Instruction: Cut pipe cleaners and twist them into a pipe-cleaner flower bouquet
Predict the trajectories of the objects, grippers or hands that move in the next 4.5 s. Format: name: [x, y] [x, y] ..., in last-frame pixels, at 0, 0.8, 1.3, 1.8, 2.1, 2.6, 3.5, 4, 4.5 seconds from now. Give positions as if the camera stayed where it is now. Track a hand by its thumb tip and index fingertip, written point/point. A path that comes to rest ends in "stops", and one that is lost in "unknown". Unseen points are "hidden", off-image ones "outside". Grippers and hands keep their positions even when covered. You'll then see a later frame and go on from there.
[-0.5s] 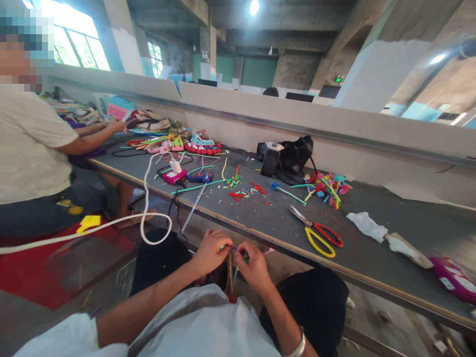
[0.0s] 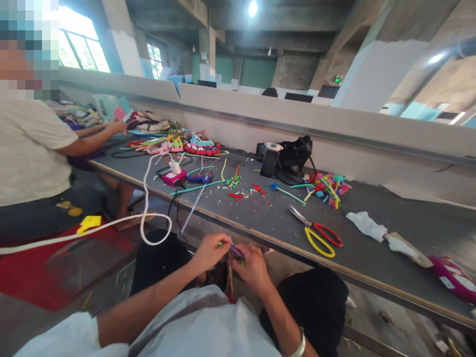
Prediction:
pipe-cleaner flower bouquet with green and yellow blooms: [234, 250] [233, 261] [234, 262] [234, 263] [235, 262] [235, 261] [236, 262] [232, 260] [229, 264]
left hand: [228, 245]/[231, 249] [229, 254]/[231, 260] [231, 254]/[232, 255] [230, 256]/[232, 261] [230, 254]/[233, 258] [230, 251]/[231, 255] [233, 254]/[233, 258] [228, 250]/[229, 255] [226, 259]/[226, 264]
right hand: [235, 259]/[231, 256] [236, 249]/[232, 256] [235, 250]/[232, 259] [233, 253]/[231, 255] [234, 252]/[233, 255] [238, 250]/[237, 253] [235, 251]/[232, 249] [233, 260]/[231, 259] [232, 260]/[230, 264]

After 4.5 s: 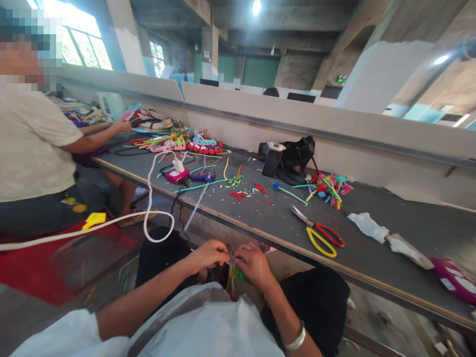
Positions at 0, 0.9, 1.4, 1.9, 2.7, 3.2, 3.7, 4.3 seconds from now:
pipe-cleaner flower bouquet with green and yellow blooms: [232, 262] [229, 258] [232, 252] [232, 259] [242, 259] [247, 249] [244, 243] [242, 240]
left hand: [229, 257]/[228, 261] [229, 249]/[228, 255] [232, 249]/[231, 254] [229, 257]/[229, 264] [237, 252]/[238, 254] [240, 249]/[242, 251] [234, 243]/[234, 247] [235, 239]/[232, 248]
right hand: [235, 258]/[233, 262] [233, 257]/[227, 247] [236, 252]/[232, 252] [237, 252]/[235, 257] [240, 249]/[236, 254] [238, 251]/[233, 254] [247, 245]/[241, 248] [251, 240]/[249, 238]

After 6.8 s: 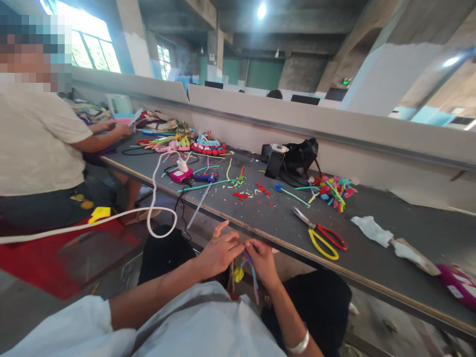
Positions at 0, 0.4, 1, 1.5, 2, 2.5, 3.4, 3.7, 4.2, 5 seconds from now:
pipe-cleaner flower bouquet with green and yellow blooms: [244, 258] [244, 259] [234, 256] [236, 258] [238, 263] [243, 261] [244, 259] [238, 260] [239, 253] [240, 256]
left hand: [237, 249]/[244, 251] [238, 252]/[238, 257] [232, 250]/[229, 255] [231, 253]/[232, 256] [233, 253]/[236, 258] [238, 252]/[239, 256] [237, 248]/[240, 252] [236, 255]/[235, 257] [239, 248]/[238, 252] [238, 248]/[238, 250]
right hand: [245, 242]/[242, 249] [243, 244]/[241, 238] [235, 259]/[231, 249] [238, 257]/[232, 256] [240, 250]/[239, 255] [242, 249]/[242, 252] [243, 248]/[241, 244] [237, 255]/[235, 251] [243, 249]/[241, 249] [243, 245]/[240, 249]

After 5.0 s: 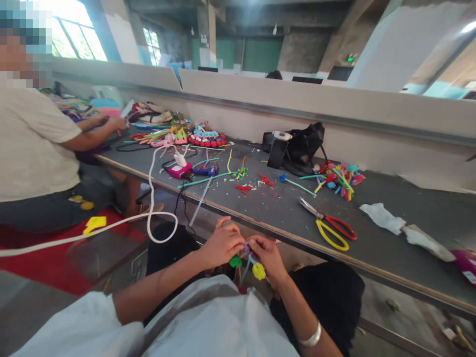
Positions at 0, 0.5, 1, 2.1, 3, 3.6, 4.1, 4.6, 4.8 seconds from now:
left hand: [243, 244]/[244, 246] [245, 243]/[247, 246] [240, 250]/[241, 252] [240, 248]/[243, 250] [234, 243]/[245, 236] [246, 247]/[249, 250] [244, 239]/[245, 242] [244, 241]/[248, 242] [244, 244]/[250, 245]
right hand: [248, 241]/[246, 245] [249, 246]/[248, 237] [246, 252]/[242, 248] [247, 244]/[245, 251] [250, 242]/[247, 247] [249, 245]/[246, 252] [248, 246]/[247, 239] [252, 241]/[249, 245] [251, 245]/[247, 253]

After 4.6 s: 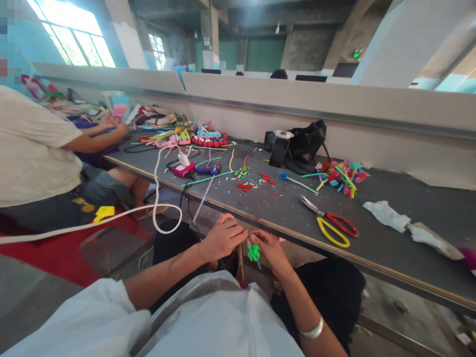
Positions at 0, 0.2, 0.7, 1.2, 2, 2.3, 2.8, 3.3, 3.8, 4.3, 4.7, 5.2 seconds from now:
left hand: [243, 236]/[247, 237] [243, 239]/[248, 239] [243, 239]/[246, 241] [244, 241]/[242, 244] [245, 242]/[245, 246] [245, 240]/[244, 244] [245, 239]/[243, 244] [244, 244]/[244, 247] [246, 236]/[247, 238] [246, 239]/[245, 240] stops
right hand: [251, 236]/[248, 240] [249, 239]/[246, 248] [248, 240]/[248, 247] [247, 242]/[245, 244] [247, 243]/[247, 250] [248, 242]/[248, 248] [248, 241]/[247, 246] [250, 240]/[250, 251] [251, 235]/[249, 243] stops

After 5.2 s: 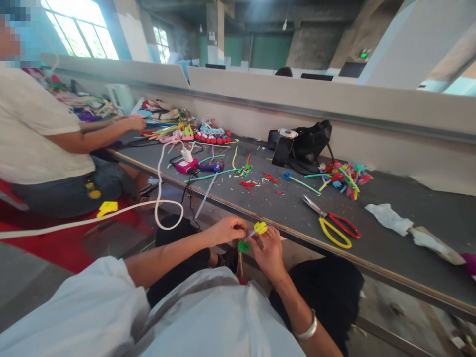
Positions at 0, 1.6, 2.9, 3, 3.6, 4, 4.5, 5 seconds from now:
right hand: [251, 235]/[250, 237] [246, 240]/[245, 243] [249, 239]/[248, 248] [250, 239]/[249, 247] [252, 235]/[247, 239] stops

